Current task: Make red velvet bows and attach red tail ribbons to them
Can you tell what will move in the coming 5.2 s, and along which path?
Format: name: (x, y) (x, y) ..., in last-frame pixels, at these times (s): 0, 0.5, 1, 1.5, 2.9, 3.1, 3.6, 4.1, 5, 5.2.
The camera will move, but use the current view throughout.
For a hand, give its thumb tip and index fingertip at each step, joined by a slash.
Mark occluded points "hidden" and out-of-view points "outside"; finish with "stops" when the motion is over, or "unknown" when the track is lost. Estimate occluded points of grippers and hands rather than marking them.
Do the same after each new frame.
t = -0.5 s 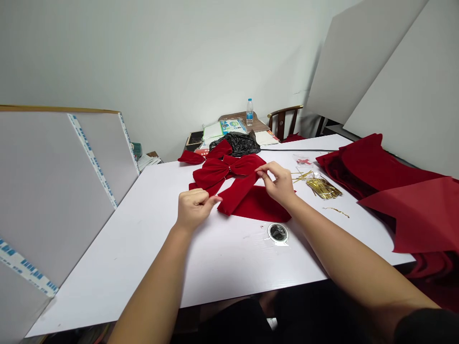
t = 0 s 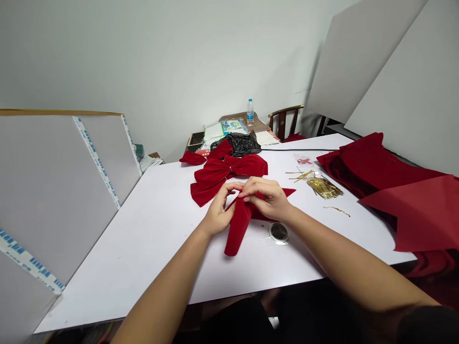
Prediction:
red velvet tail ribbon: (242, 214) (244, 218) (245, 216) (253, 209) (247, 203) (247, 202) (247, 202) stops
left hand: (243, 202)/(244, 189) (238, 196)/(234, 198) (214, 168)/(209, 168) (194, 214)/(185, 206) (234, 219)/(234, 219) (233, 217)/(231, 220) (232, 216)/(230, 220) stops
right hand: (243, 197)/(240, 200) (242, 201)/(239, 193) (277, 219)/(271, 210) unknown

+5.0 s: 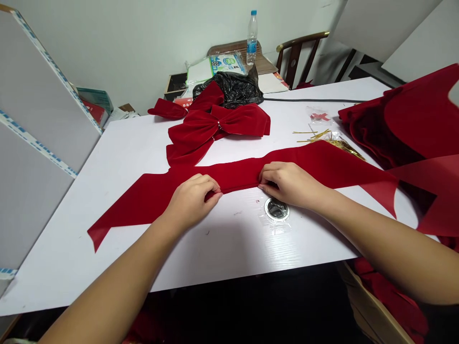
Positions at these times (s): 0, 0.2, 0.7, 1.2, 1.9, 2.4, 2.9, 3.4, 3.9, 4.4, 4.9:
left hand: (219, 193)/(217, 196) (218, 193)/(214, 198) (218, 193)/(219, 191) (220, 194)/(218, 198) (221, 194)/(220, 198) (221, 193)/(222, 198) (221, 193)/(218, 197) (228, 197)/(229, 192) (228, 197)/(227, 193) (224, 191)/(221, 195) (224, 192)/(222, 194)
right hand: (262, 185)/(267, 189) (262, 186)/(271, 191) (262, 184)/(262, 185) (263, 186)/(267, 188) (264, 185)/(267, 188) (265, 185)/(270, 189) (264, 185)/(268, 187) (256, 197)/(255, 189) (258, 189)/(259, 187) (259, 183)/(262, 185) (258, 184)/(264, 187)

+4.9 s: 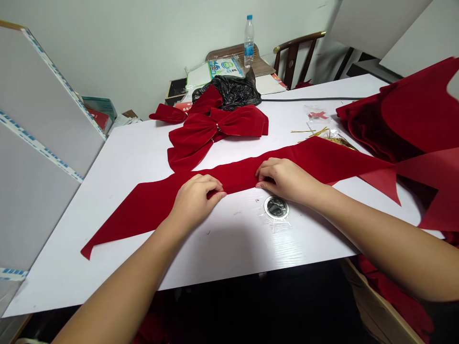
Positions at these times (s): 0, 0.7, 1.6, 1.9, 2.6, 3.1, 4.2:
red velvet tail ribbon: (240, 175) (239, 178) (239, 178) (239, 179) (239, 182) stops

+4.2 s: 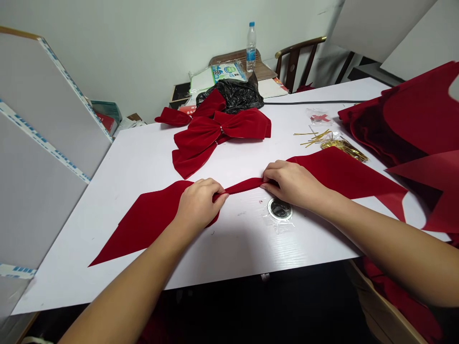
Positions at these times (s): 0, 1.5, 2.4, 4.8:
red velvet tail ribbon: (244, 185) (254, 182) (251, 180) hidden
red velvet bow: (222, 129) (222, 129) (222, 129) (222, 117)
left hand: (224, 194)/(222, 198) (249, 187)/(248, 183) (247, 182)/(246, 185) (218, 120)/(217, 121)
right hand: (264, 184)/(269, 187) (263, 180)/(262, 182) (256, 180)/(255, 181) unknown

